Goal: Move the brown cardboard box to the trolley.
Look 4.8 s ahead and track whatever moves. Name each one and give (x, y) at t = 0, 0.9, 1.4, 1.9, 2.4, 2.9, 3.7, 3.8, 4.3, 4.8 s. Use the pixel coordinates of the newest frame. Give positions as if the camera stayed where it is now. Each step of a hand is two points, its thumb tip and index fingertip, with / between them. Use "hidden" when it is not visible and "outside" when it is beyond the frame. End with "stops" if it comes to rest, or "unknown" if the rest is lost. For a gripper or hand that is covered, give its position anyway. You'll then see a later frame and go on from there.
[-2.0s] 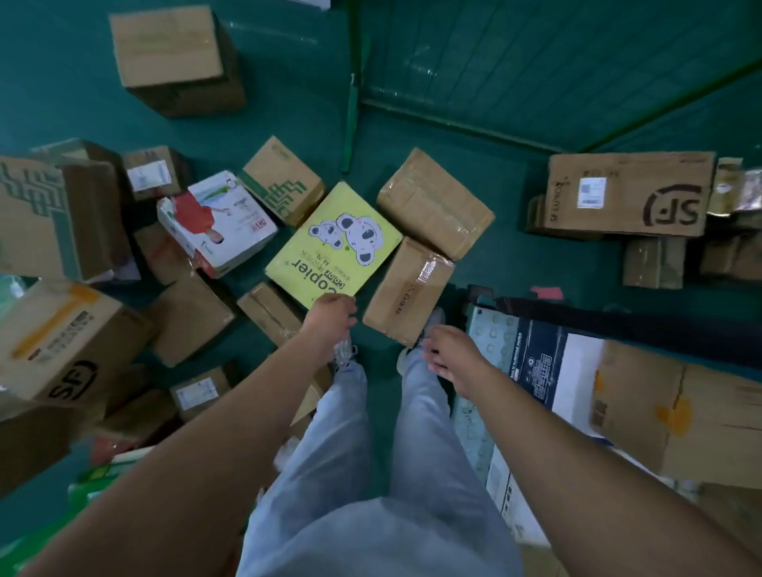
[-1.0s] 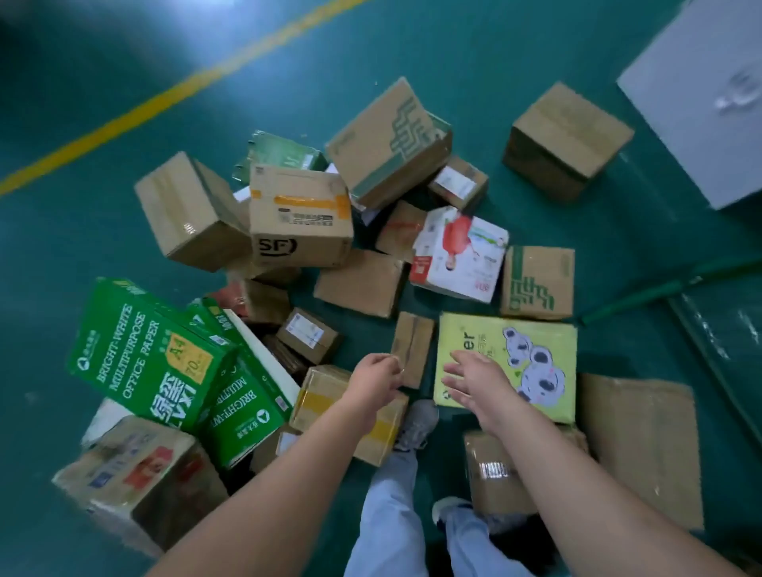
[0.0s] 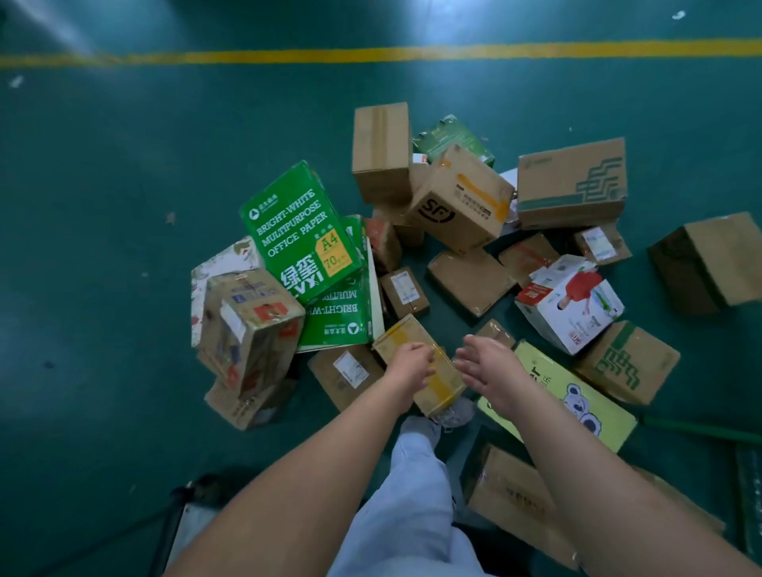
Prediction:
brown Sam's Club cardboard box with blue print and white label: (248, 330) (248, 330) (248, 330) (238, 331) (242, 332) (209, 361) outside outside outside outside
left hand: (430, 350)/(433, 352) (208, 460)/(213, 462) (168, 393)/(171, 395) (204, 372)/(207, 371) (199, 364)/(204, 365) (175, 406)/(191, 409) outside outside outside outside
right hand: (468, 340)/(461, 344) (228, 445)/(238, 443) (202, 364)/(208, 369) (217, 312)/(224, 306) (231, 307)/(238, 300) (184, 330)/(196, 310) (149, 566)/(165, 513) outside outside outside

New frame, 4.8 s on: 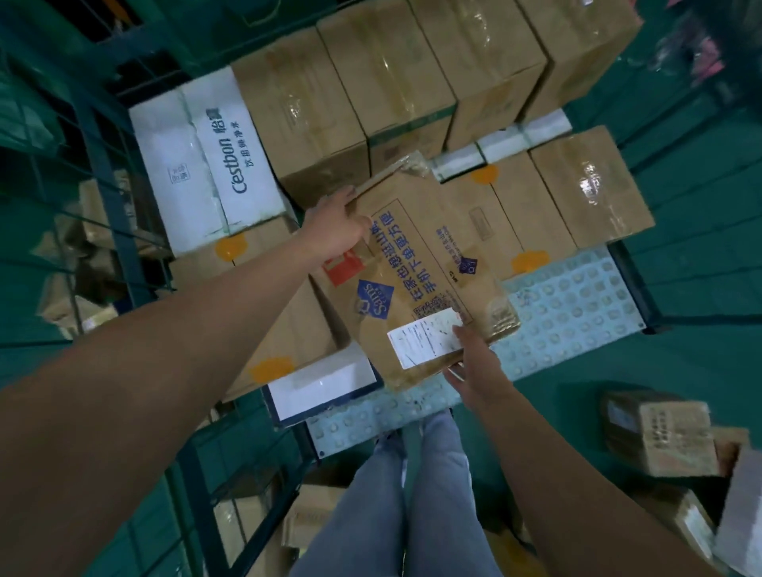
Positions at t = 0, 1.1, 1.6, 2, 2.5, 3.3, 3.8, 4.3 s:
brown Sam's Club cardboard box with blue print and white label: (407, 274) (359, 240) (362, 236) (357, 248) (357, 248) hidden hidden hidden
left hand: (372, 217)/(351, 186) (346, 264)/(328, 228) (389, 308)/(361, 287) (477, 370)/(451, 336) outside outside outside outside
right hand: (450, 330)/(456, 339) (428, 259)/(431, 265) (437, 314)/(452, 313) (534, 414)/(515, 416) outside outside outside outside

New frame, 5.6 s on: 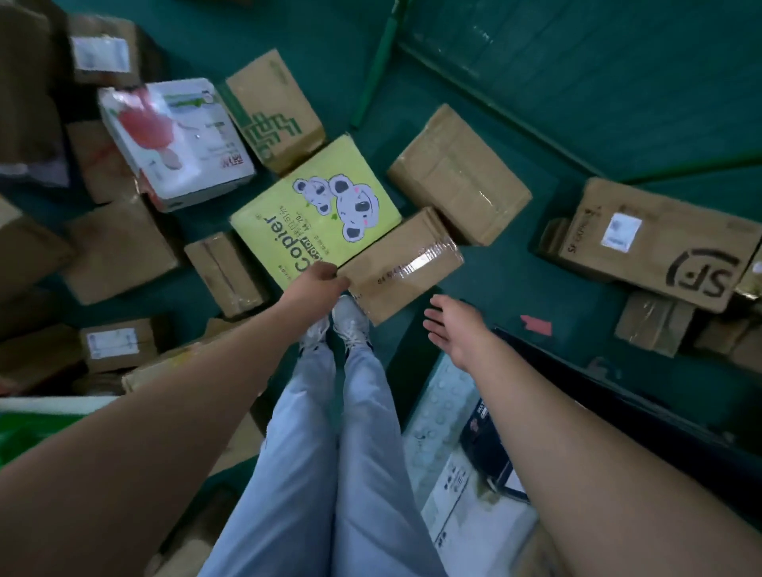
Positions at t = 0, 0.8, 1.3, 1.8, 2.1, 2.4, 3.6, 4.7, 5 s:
long brown cardboard box with green line pattern: (24, 83) (24, 83) (24, 83) (24, 83) (24, 83) (24, 83) outside outside outside
left hand: (348, 275)/(336, 265) (358, 206)/(349, 200) (139, 182)/(138, 186) outside outside outside outside outside outside
right hand: (434, 300)/(427, 306) (399, 228)/(391, 235) (189, 167)/(187, 174) outside outside outside outside outside outside

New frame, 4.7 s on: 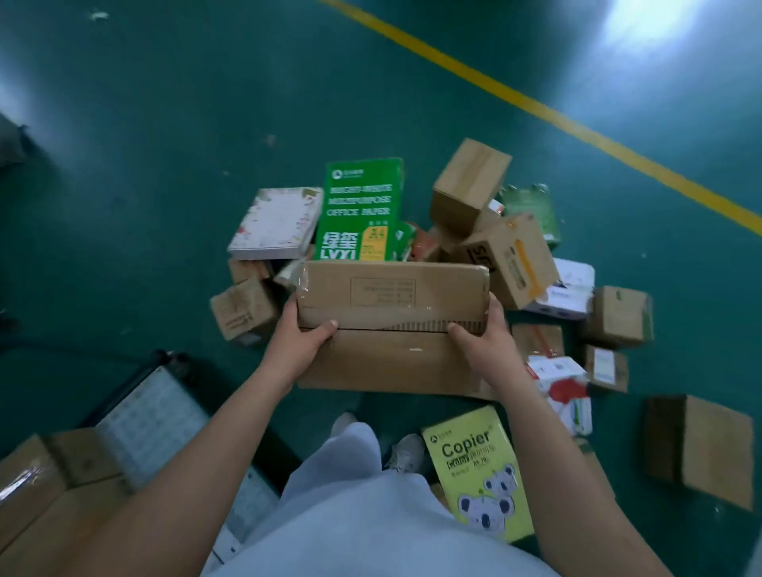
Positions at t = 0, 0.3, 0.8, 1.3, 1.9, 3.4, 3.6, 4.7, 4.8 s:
long brown cardboard box with green line pattern: (393, 327) (291, 347) (102, 460) (17, 569) outside outside outside outside outside
left hand: (337, 319)/(307, 290) (193, 367)/(160, 346) outside outside outside outside outside outside outside
right hand: (452, 322)/(490, 288) (320, 344)/(349, 291) (24, 457)/(56, 406) outside outside outside outside outside outside

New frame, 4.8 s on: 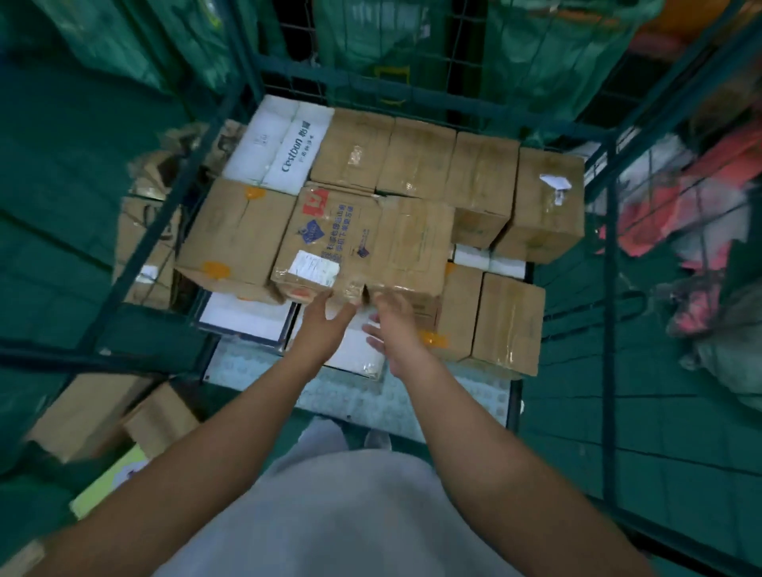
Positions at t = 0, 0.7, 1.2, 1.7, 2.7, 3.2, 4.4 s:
left hand: (354, 298)/(330, 287) (103, 460)/(109, 459) outside outside outside outside outside
right hand: (375, 293)/(391, 295) (157, 429)/(157, 434) outside outside outside outside outside

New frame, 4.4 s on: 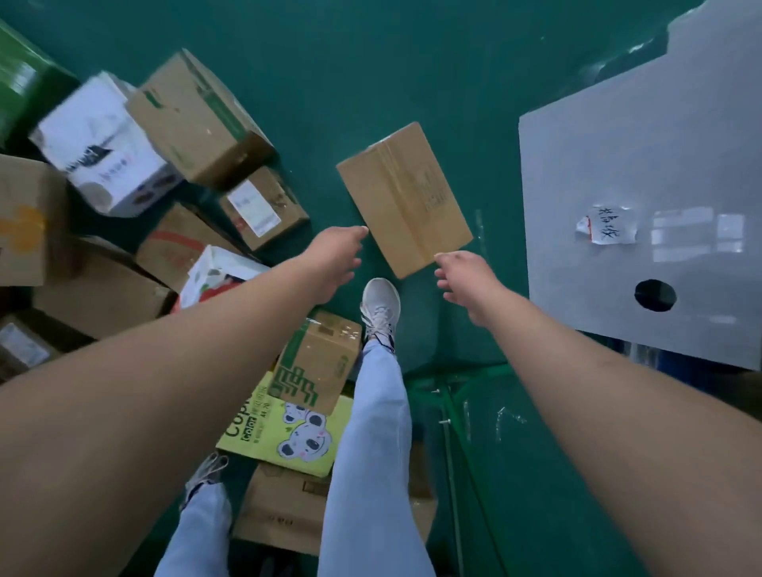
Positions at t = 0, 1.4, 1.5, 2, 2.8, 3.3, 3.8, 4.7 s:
brown cardboard box with green stripe and QR code: (405, 200) (263, 286) (205, 320) outside outside outside outside outside
left hand: (364, 232)/(360, 236) (131, 311)/(144, 313) (40, 373)/(68, 375) outside outside outside outside outside
right hand: (438, 257)/(434, 268) (177, 271)/(239, 222) (71, 334)/(141, 268) outside outside outside outside outside

